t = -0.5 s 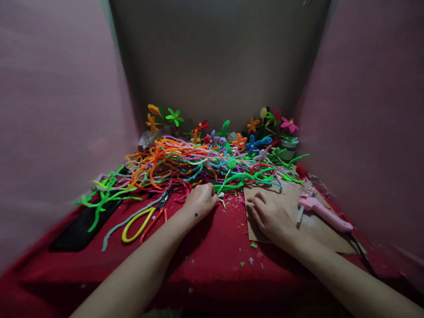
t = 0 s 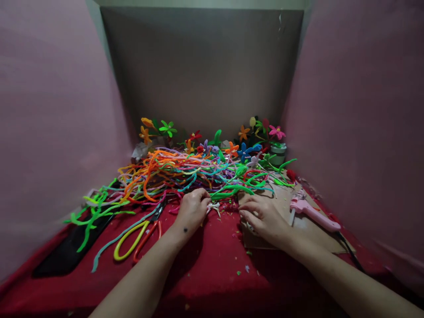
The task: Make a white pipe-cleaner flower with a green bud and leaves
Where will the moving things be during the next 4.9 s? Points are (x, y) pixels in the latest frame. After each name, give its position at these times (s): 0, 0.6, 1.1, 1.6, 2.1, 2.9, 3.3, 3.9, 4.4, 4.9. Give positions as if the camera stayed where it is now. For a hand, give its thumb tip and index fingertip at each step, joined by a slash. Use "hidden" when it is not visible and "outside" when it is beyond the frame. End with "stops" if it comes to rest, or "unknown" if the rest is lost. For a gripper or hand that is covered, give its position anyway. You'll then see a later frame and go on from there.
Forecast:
green pipe-cleaner bud stem with leaf: (225, 183) (234, 158) (223, 169) (225, 171) (213, 183) (206, 181) (219, 169) (208, 172) (204, 172) (200, 167)
left hand: (208, 199)/(211, 203) (222, 191)/(219, 187) (224, 183)/(222, 181) (225, 195)/(228, 187) (223, 182)/(223, 187) (220, 178)/(217, 180) (225, 190)/(226, 189) (227, 193)/(225, 194) (227, 192)/(221, 197) (224, 187)/(221, 195)
right hand: (242, 211)/(238, 215) (226, 178)/(227, 187) (223, 192)/(223, 201) (225, 192)/(228, 202) (219, 204)/(224, 217) (220, 206)/(223, 216) (224, 197)/(225, 210) (220, 199)/(218, 210) (221, 199)/(221, 212) (228, 197)/(229, 206)

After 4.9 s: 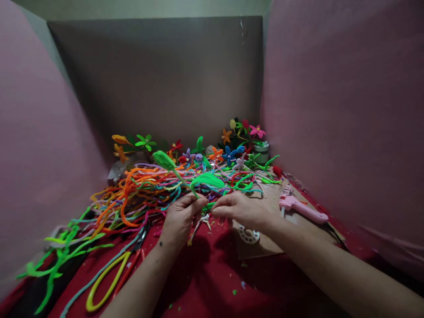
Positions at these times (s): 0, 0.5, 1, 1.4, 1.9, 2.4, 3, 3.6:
green pipe-cleaner bud stem with leaf: (182, 180) (188, 179) (189, 179) (186, 178) (174, 175) (197, 175) (194, 172) (197, 171)
white and green pipe-cleaner flower sprig: (260, 172) (260, 172) (263, 173) (268, 150) (207, 158) (207, 168) (215, 170) (220, 169)
left hand: (207, 200)/(205, 209) (210, 203)/(206, 214) (208, 204)/(205, 212) (207, 200)/(206, 209) (206, 199)/(205, 197) (209, 203)/(213, 206) (206, 203)/(207, 199) (210, 201)/(211, 206)
right hand: (213, 210)/(216, 219) (264, 181)/(265, 181) (273, 173)/(270, 174) (270, 163)/(274, 168) (222, 185)/(221, 184) (213, 198)/(212, 197) (212, 201)/(210, 199) (212, 201)/(208, 198)

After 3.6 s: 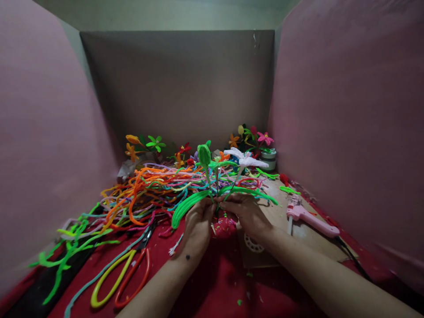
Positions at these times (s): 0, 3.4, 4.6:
green pipe-cleaner bud stem with leaf: (207, 174) (236, 180) (225, 173)
left hand: (218, 205)/(218, 209) (221, 214)/(226, 213) (221, 208)/(217, 208)
right hand: (220, 204)/(217, 201) (223, 201)/(222, 215) (222, 204)/(220, 215)

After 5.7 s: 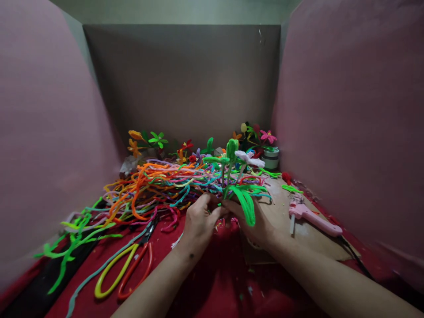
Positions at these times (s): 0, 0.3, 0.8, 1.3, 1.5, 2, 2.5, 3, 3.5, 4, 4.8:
green pipe-cleaner bud stem with leaf: (231, 168) (225, 167) (213, 164) (212, 162) (209, 161) (221, 161) (216, 160) (218, 159) (220, 159) (220, 159) (216, 158)
white and green pipe-cleaner flower sprig: (241, 170) (236, 167) (227, 168) (232, 173) (231, 172) (238, 166) (235, 169) (235, 170) (238, 172) (239, 172) (235, 168)
left hand: (224, 208)/(220, 208) (220, 196)/(218, 193) (216, 198)/(213, 196) (217, 198)/(214, 201) (217, 199)/(213, 194) (224, 202)/(225, 202) (226, 207)/(225, 206) (225, 206)/(224, 207) (225, 205)/(225, 202) (225, 207)/(225, 206) (224, 204)/(227, 205)

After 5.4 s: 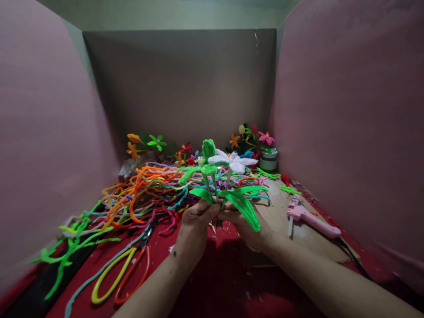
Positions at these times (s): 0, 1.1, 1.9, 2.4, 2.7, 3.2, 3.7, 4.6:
green pipe-cleaner bud stem with leaf: (211, 160) (216, 162) (213, 164) (215, 162) (216, 162) (197, 155) (199, 158) (190, 177)
white and green pipe-cleaner flower sprig: (229, 170) (232, 178) (232, 180) (234, 181) (233, 183) (211, 169) (211, 171) (192, 168)
tape roll with white perforated core: hidden hidden hidden hidden hidden (254, 239) (257, 236) (226, 211)
left hand: (220, 206)/(222, 208) (221, 207)/(223, 209) (221, 215)/(224, 216) (222, 213)/(226, 210) (222, 207)/(223, 211) (210, 199)/(212, 204) (214, 201)/(214, 205) (204, 201)/(206, 201)

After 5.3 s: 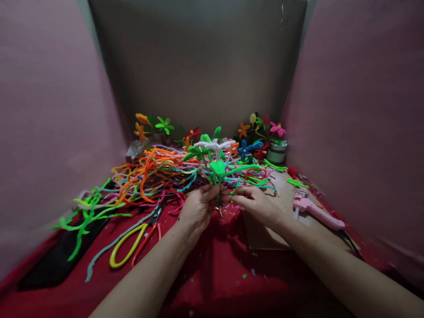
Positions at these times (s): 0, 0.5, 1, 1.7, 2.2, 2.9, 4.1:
green pipe-cleaner bud stem with leaf: (210, 157) (205, 158) (222, 156) (227, 153) (236, 154) (247, 148) (245, 146)
white and green pipe-cleaner flower sprig: (215, 153) (211, 153) (226, 157) (238, 160) (246, 164) (256, 161) (251, 158)
left hand: (221, 186)/(222, 188) (219, 185)/(221, 187) (232, 193)/(229, 196) (231, 196)/(231, 202) (235, 204)/(234, 205) (243, 198)/(243, 198) (240, 200)/(238, 208)
right hand: (235, 199)/(233, 205) (241, 189)/(239, 193) (232, 188)/(233, 196) (231, 194)/(227, 197) (232, 202)/(227, 208) (237, 190)/(237, 198) (238, 195)/(234, 199)

